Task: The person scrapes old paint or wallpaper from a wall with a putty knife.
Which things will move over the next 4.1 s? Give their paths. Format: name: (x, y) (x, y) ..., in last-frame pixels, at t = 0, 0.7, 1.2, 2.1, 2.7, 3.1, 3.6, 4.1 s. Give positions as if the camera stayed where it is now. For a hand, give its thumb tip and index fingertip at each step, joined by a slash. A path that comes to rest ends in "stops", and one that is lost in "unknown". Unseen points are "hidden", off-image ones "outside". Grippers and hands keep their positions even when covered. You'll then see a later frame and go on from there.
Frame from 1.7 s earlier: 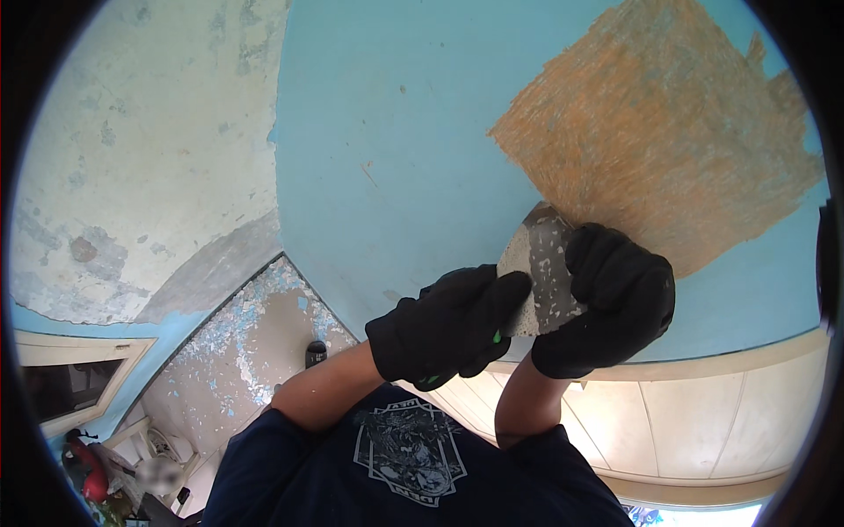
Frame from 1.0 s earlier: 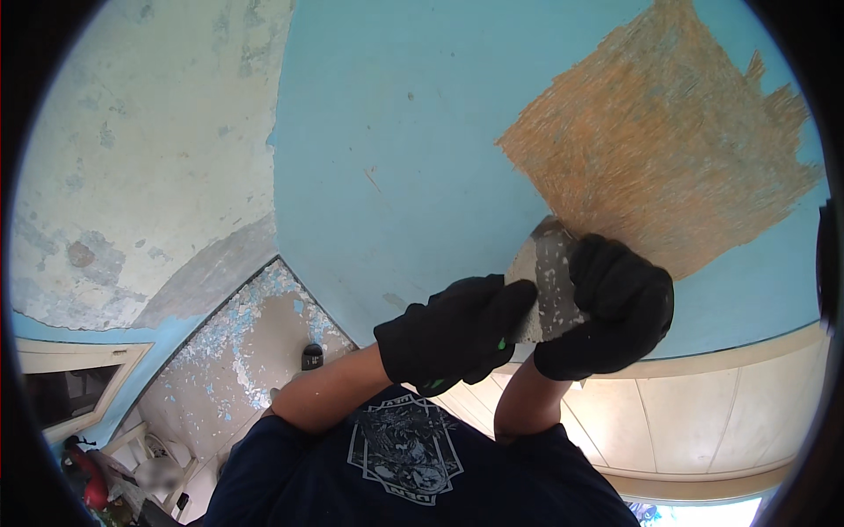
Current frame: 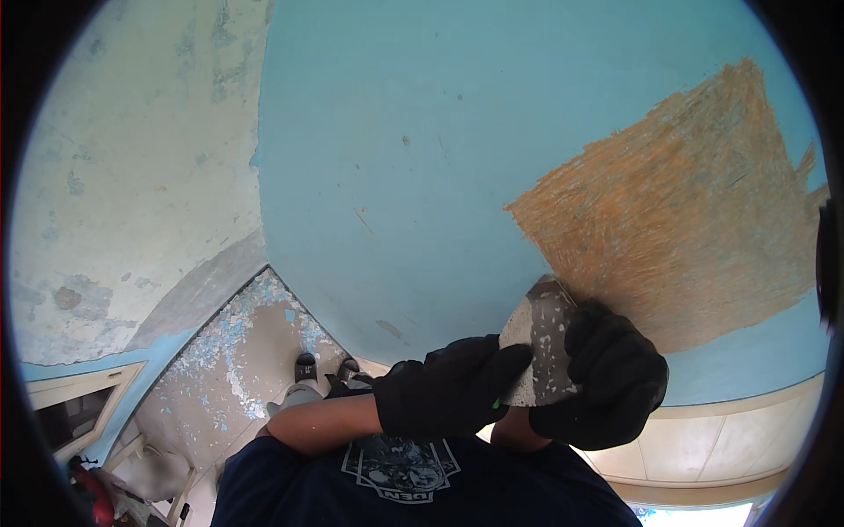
metal putty knife with green and black handle: (534, 347) (535, 347) (537, 349) (524, 316) (523, 319) (535, 349) (512, 405) (516, 385)
left hand: (500, 395)/(524, 346) (484, 393)/(512, 343) (490, 399)/(515, 352) (491, 372)/(515, 323) (488, 372)/(508, 322) (506, 386)/(522, 350) (491, 442)/(493, 434) (473, 427)/(481, 405)
right hand: (650, 385)/(599, 392) (629, 375)/(595, 392) (648, 382)/(601, 399) (628, 353)/(599, 374) (632, 339)/(587, 368) (642, 363)/(603, 388) (541, 412)/(547, 373) (615, 430)/(567, 415)

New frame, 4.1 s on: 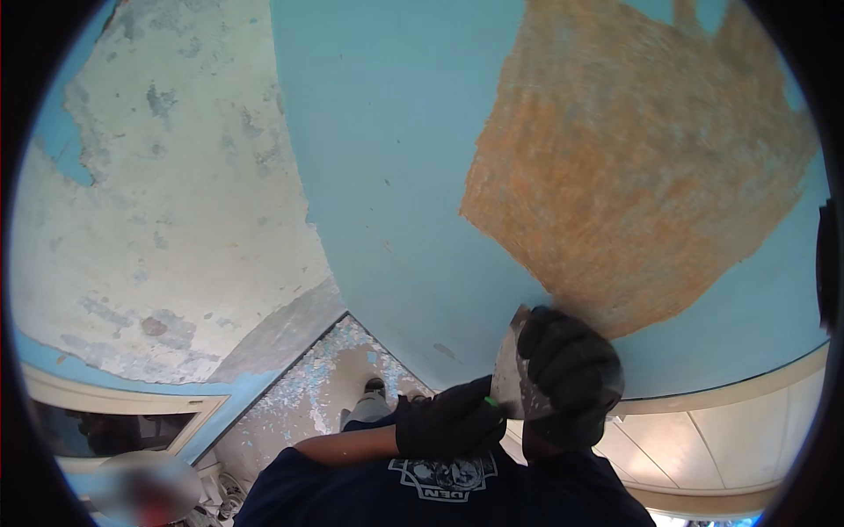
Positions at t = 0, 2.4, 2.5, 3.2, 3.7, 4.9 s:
metal putty knife with green and black handle: (516, 375) (493, 340) (491, 341) (489, 345) (487, 337) (480, 326)
left hand: (496, 427)/(502, 404) (465, 398)/(485, 389) (462, 402)/(484, 390) (454, 403)/(469, 387) (457, 399)/(480, 369) (457, 393)/(479, 358)
right hand: (588, 408)/(551, 398) (534, 360)/(525, 364) (531, 361)/(523, 364) (504, 353)/(510, 361) (519, 350)/(524, 362) (530, 324)/(518, 353)

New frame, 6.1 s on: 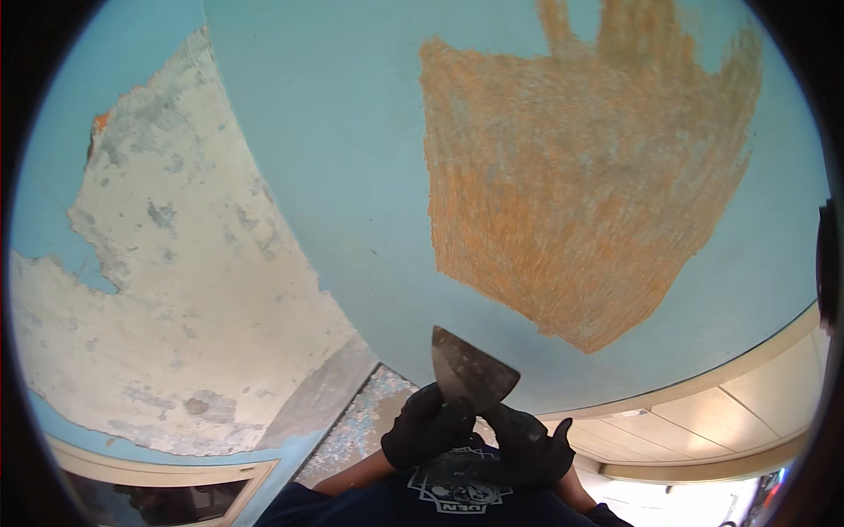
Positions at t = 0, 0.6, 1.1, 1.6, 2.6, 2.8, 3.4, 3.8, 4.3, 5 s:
metal putty knife with green and black handle: (466, 374) (476, 397) (457, 422) (443, 423) (438, 349) (445, 336) (437, 337) (436, 338) (447, 327) (441, 339)
left hand: (462, 408)/(467, 404) (488, 443)/(483, 420) (436, 441)/(448, 412) (411, 444)/(424, 425) (407, 370)/(416, 350) (413, 359)/(422, 343) (412, 369)/(419, 351) (409, 371)/(417, 352) (415, 366)/(427, 345) (422, 367)/(435, 348)
right hand: (491, 441)/(502, 402) (517, 456)/(496, 440) (424, 417)/(418, 384) (397, 420)/(429, 405) (454, 379)/(458, 348) (447, 359)/(454, 336) (434, 360)/(452, 334) (438, 356)/(453, 337) (445, 348)/(457, 327) (449, 348)/(461, 330)

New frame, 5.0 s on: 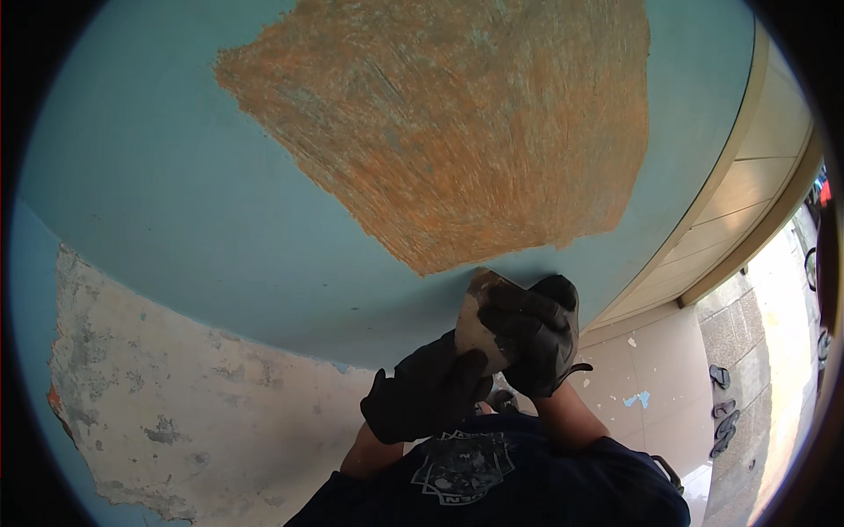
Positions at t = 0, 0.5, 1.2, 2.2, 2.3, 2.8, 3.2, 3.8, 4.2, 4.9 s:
metal putty knife with green and black handle: (479, 329) (481, 328) (485, 324) (489, 313) (485, 325) (474, 328) (471, 327) (464, 324) (473, 329) (473, 324)
right hand: (493, 331)/(489, 308) (493, 334)/(491, 310) (496, 327)/(496, 303) (503, 323)/(503, 298) (499, 330)/(499, 305) (486, 333)/(485, 311) (481, 339)/(487, 313) (477, 327)/(477, 305) (481, 329)/(480, 307) (485, 327)/(486, 306)

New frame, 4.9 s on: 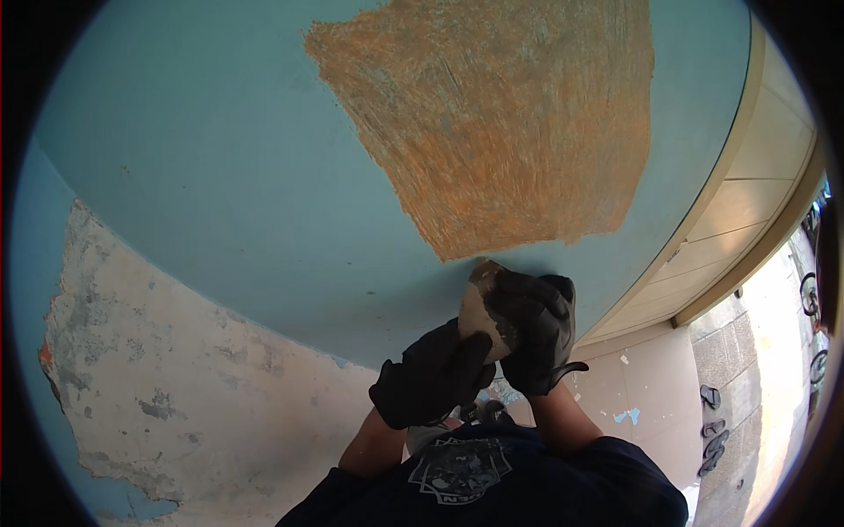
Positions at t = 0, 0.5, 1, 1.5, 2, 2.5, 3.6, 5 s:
metal putty knife with green and black handle: (481, 316) (482, 304) (508, 298) (513, 300) (510, 302) (507, 309) (507, 306) (509, 296)
left hand: (483, 362)/(482, 335) (489, 353)/(485, 328) (508, 353)/(508, 322) (513, 355)/(517, 326) (507, 356)/(511, 327) (509, 359)/(507, 328) (509, 356)/(513, 325) (509, 357)/(517, 330)
right hand: (493, 320)/(495, 297) (497, 316)/(500, 294) (522, 309)/(531, 288) (527, 310)/(532, 290) (521, 313)/(526, 290) (518, 316)/(525, 294) (520, 314)/(526, 294) (522, 309)/(531, 287)

